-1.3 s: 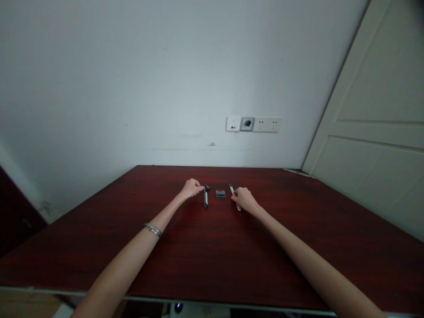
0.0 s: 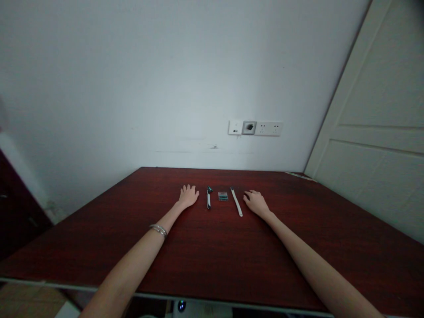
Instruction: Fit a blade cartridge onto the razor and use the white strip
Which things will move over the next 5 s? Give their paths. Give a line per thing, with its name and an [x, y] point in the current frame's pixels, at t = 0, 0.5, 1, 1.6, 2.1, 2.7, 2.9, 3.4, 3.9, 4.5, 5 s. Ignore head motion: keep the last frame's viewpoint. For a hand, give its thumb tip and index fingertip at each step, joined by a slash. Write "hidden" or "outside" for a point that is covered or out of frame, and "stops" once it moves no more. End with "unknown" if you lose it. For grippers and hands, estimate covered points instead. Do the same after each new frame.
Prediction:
silver and black razor handle: [209, 200] [209, 200] [209, 200] [209, 196] [221, 185] [229, 193] [231, 193] [227, 200] [228, 203] stops
dark green razor blade cartridge: [211, 190] [211, 190] [210, 190] [210, 189] [223, 173] [233, 177] [233, 176] [228, 183] [225, 186] stops
left hand: [198, 191]/[194, 188] [198, 190]/[194, 188] [214, 198]/[205, 199] [210, 199]/[207, 200] [221, 188]/[218, 193] [226, 194]/[224, 196] [214, 181]/[216, 185] [214, 175]/[217, 177] [211, 176]/[220, 181] [217, 178]/[229, 183] [217, 179]/[230, 182]
right hand: [245, 196]/[245, 193] [245, 196]/[245, 193] [245, 196]/[245, 193] [245, 196]/[245, 193] [233, 187]/[230, 184] [230, 188]/[227, 189] [231, 186]/[231, 191] [223, 192]/[225, 195] [223, 190]/[224, 198] [230, 187]/[227, 199] [226, 188]/[226, 200]

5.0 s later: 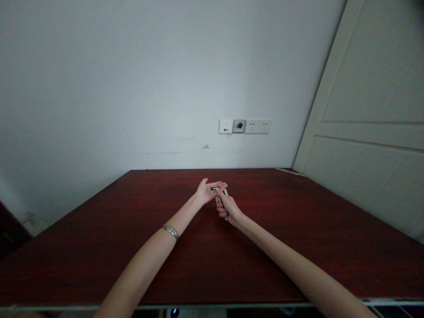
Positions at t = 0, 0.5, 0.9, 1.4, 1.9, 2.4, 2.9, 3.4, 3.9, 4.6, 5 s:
silver and black razor handle: [222, 203] [222, 203] [222, 203] [226, 200] [226, 200] [225, 198] [222, 189] [219, 191] [213, 190] stops
white strip-like brush: [226, 192] [226, 192] [226, 192] [226, 192] [226, 192] [226, 192] [226, 192] [226, 192] [228, 201] [228, 199] [228, 197]
dark green razor blade cartridge: [215, 187] [216, 192] [215, 193] [198, 191] [198, 197] [198, 197] hidden hidden hidden hidden hidden
left hand: [209, 179]/[221, 182] [211, 180]/[223, 181] [210, 182]/[222, 184] [193, 180]/[202, 182] [190, 178]/[200, 181] [199, 178]/[202, 179] [216, 195]/[218, 190] [223, 197]/[224, 193] [217, 195]/[217, 194] stops
right hand: [217, 188]/[217, 200] [217, 189]/[219, 200] [219, 188]/[217, 199] [224, 184]/[221, 195] [224, 186]/[221, 196] [223, 185]/[219, 192] [220, 184]/[220, 184] [217, 188]/[218, 186] [226, 195]/[229, 192] [228, 199]/[229, 198] [230, 198]/[229, 198]

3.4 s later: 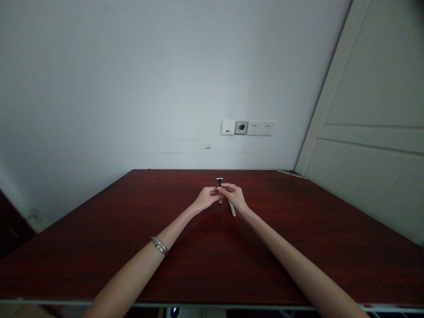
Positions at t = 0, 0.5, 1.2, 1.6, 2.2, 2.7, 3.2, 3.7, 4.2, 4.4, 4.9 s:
silver and black razor handle: [220, 192] [215, 190] [215, 190] [215, 191] [211, 187] stops
white strip-like brush: [231, 206] [230, 202] [229, 200] [229, 198] [234, 177] [229, 183] stops
left hand: [225, 197]/[225, 194] [219, 196]/[219, 194] [218, 196]/[219, 195] [217, 196]/[219, 195] [213, 191]/[215, 191] stops
right hand: [218, 189]/[219, 187] [227, 196]/[230, 193] [229, 200]/[230, 199] [231, 199]/[230, 199] [240, 183]/[234, 175] [236, 186]/[229, 181] [236, 184]/[229, 179] stops

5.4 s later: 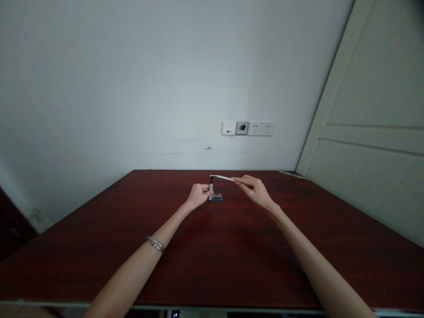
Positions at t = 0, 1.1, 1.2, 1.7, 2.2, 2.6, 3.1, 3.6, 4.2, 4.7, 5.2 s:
white strip-like brush: [231, 179] [230, 173] [227, 175] [233, 174] [231, 177] [231, 174] [224, 189] [220, 192] [223, 190] [222, 190] [220, 197]
right hand: [238, 183]/[232, 178] [232, 177]/[228, 172] [231, 178]/[226, 173] [235, 176]/[231, 172] [234, 179]/[229, 175] [233, 175]/[229, 180] [224, 186]/[221, 192] [220, 189]/[218, 196] [222, 189]/[220, 195] [222, 189]/[220, 196] [220, 194]/[218, 202]

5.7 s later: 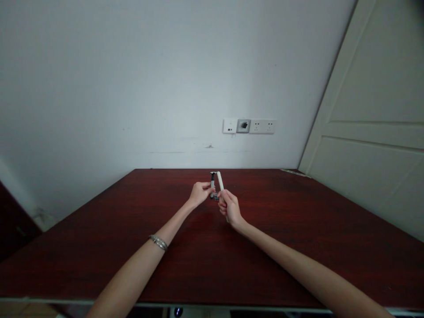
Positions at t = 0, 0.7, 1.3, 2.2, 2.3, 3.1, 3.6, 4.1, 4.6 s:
white strip-like brush: [223, 192] [221, 191] [225, 180] [222, 192] [219, 195] [220, 189] [217, 194] [220, 188] [218, 182]
right hand: [223, 189]/[220, 196] [221, 187]/[219, 195] [225, 180]/[223, 187] [222, 189]/[220, 197] [220, 193]/[217, 201] [220, 187]/[218, 195] [218, 191]/[216, 199] [220, 186]/[218, 194] [220, 184]/[218, 188]

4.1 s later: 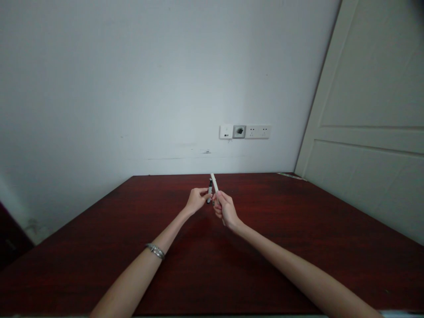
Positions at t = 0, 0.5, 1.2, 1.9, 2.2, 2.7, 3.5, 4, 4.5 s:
white strip-like brush: [217, 193] [215, 188] [226, 186] [224, 189] [225, 189] [223, 191] [224, 187] stops
right hand: [217, 192]/[215, 200] [217, 190]/[215, 194] [231, 188]/[222, 184] [229, 191]/[221, 188] [228, 191]/[220, 187] [226, 193]/[219, 188] [226, 189]/[221, 185] stops

